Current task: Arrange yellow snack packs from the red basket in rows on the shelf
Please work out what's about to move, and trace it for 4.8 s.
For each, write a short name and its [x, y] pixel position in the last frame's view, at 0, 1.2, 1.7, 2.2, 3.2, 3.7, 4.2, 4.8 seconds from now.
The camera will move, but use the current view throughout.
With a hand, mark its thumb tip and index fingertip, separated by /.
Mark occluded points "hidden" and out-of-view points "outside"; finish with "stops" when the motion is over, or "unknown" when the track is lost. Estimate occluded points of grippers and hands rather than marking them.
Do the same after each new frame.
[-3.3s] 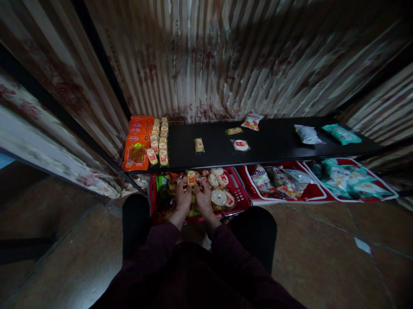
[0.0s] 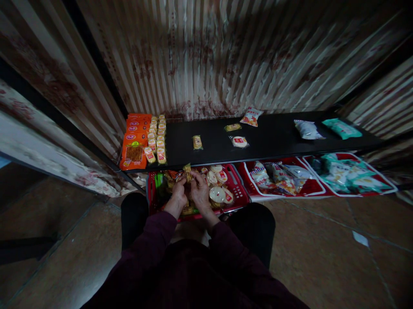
small yellow snack pack with red label: [188, 173] [189, 173] [192, 172] [193, 172] [186, 161] [183, 148] [180, 133] [176, 122]
right hand: [194, 180]/[190, 173] [194, 180]/[193, 172] [192, 178]/[193, 171] [194, 177]/[194, 172] [189, 167]/[189, 162] [186, 154]/[186, 151] [182, 138]/[182, 136] [178, 128]/[178, 127]

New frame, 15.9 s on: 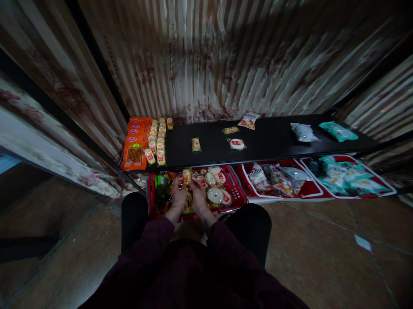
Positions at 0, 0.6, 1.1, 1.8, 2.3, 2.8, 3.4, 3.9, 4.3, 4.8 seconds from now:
small yellow snack pack with red label: [187, 177] [185, 175] [184, 177] [183, 175] [184, 173] [186, 172] [186, 172] [181, 162] [179, 148] [177, 140]
left hand: [183, 185]/[184, 180] [186, 180]/[186, 177] [183, 179]/[184, 180] [183, 180]/[183, 180] [182, 180]/[183, 179] [185, 180]/[183, 176] [184, 180]/[183, 175] [180, 172]/[179, 165] [178, 159]/[177, 152] [177, 149]/[176, 143]
right hand: [190, 182]/[191, 177] [191, 182]/[189, 177] [190, 183]/[189, 177] [189, 182]/[186, 176] [191, 182]/[187, 176] [187, 180]/[188, 175] [186, 178]/[186, 174] [185, 167]/[186, 163] [183, 154]/[183, 151] [181, 145]/[181, 143]

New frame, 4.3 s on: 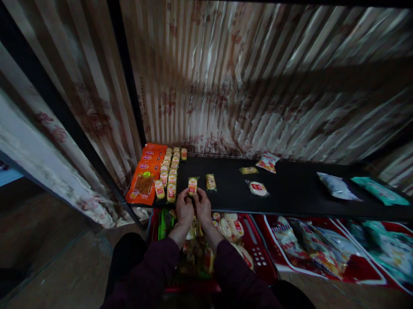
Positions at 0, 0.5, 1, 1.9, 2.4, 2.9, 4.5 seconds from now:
small yellow snack pack with red label: [192, 186] [191, 174] [189, 168] [187, 159] stops
left hand: [190, 200]/[190, 191] [189, 186]/[189, 180] [187, 178]/[188, 174] [187, 166]/[187, 164] unknown
right hand: [196, 194]/[195, 189] [194, 182]/[193, 178] [191, 175]/[192, 172] [188, 167]/[187, 164] [188, 167]/[188, 164] [187, 166]/[186, 163] [191, 180]/[188, 175]

